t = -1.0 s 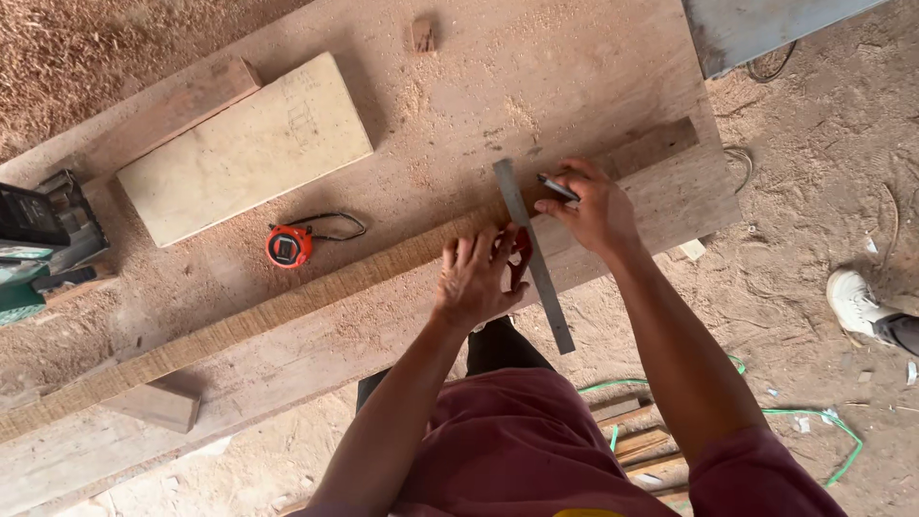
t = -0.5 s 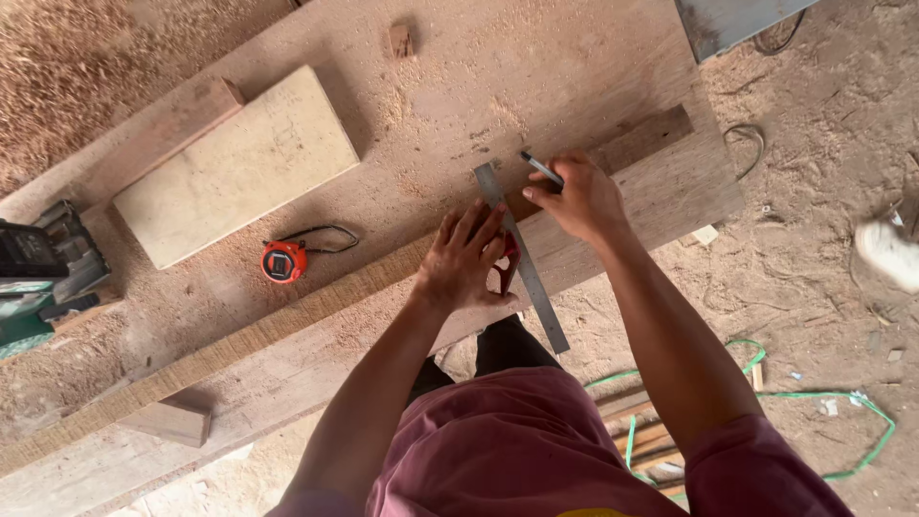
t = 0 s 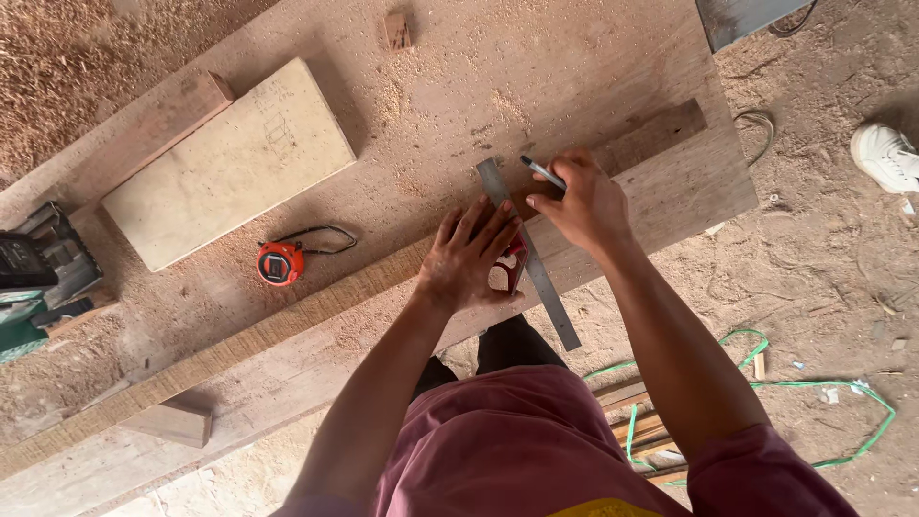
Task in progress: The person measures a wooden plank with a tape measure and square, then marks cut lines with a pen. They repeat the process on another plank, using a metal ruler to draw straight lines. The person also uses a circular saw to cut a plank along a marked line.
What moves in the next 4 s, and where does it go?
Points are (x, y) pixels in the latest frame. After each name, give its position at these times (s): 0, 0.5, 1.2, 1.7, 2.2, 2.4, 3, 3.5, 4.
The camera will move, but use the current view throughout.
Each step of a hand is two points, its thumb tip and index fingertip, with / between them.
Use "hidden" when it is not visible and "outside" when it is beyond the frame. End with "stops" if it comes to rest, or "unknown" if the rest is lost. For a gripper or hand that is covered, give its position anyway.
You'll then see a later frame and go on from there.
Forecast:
combination square with red handle and steel rule: (524, 256) (524, 254) (526, 259) (526, 260) (525, 260) (525, 260) (524, 257) (440, 290) (256, 372)
grey and black pen: (546, 174) (629, 168) (572, 188) (570, 191) (567, 210) (566, 191) (588, 156) (561, 161) (521, 208)
left hand: (521, 304)/(515, 219) (520, 301)/(514, 219) (519, 306)/(515, 227) (521, 306)/(514, 229) (520, 306)/(515, 228) (518, 310)/(515, 231) (515, 305)/(510, 227) (443, 330)/(414, 262) (284, 389)/(212, 361)
right hand: (533, 201)/(551, 178) (600, 148)/(572, 166) (526, 185)/(547, 197) (524, 187)/(546, 198) (531, 224)/(554, 227) (526, 217)/(551, 219) (558, 140)/(544, 145) (536, 143)/(528, 141) (503, 186)/(510, 181)

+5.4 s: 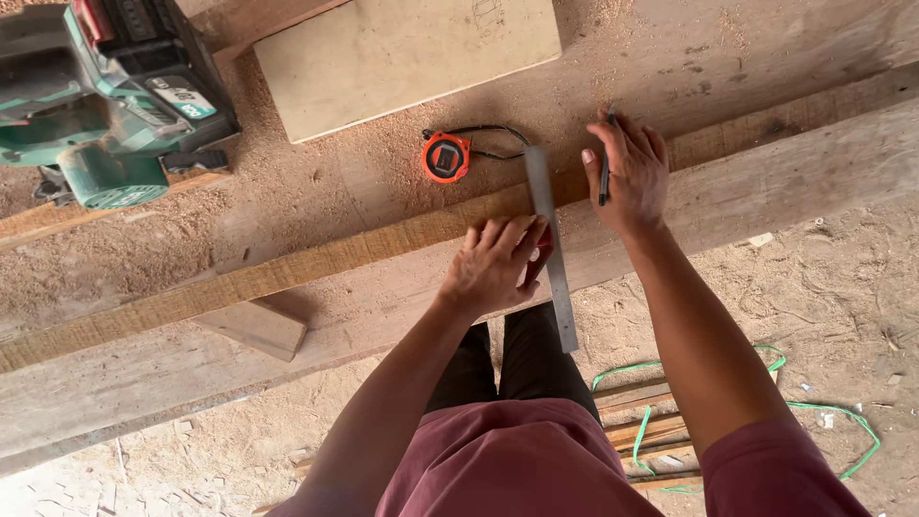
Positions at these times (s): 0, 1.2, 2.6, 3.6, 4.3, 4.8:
combination square with red handle and steel rule: (547, 250) (518, 252) (517, 254) (515, 253) (515, 252) (525, 245)
grey and black pen: (605, 161) (598, 162) (578, 190) (565, 171) (575, 172) (589, 236)
left hand: (529, 285)/(536, 224) (508, 289)/(511, 223) (506, 299)/(513, 224) (509, 298)/(508, 226) (504, 294)/(505, 222) (518, 275)/(526, 229)
right hand: (588, 143)/(595, 122) (580, 148)/(590, 127) (538, 180)/(552, 194) (530, 187)/(537, 196) (551, 156)/(540, 158) (561, 239)/(572, 206)

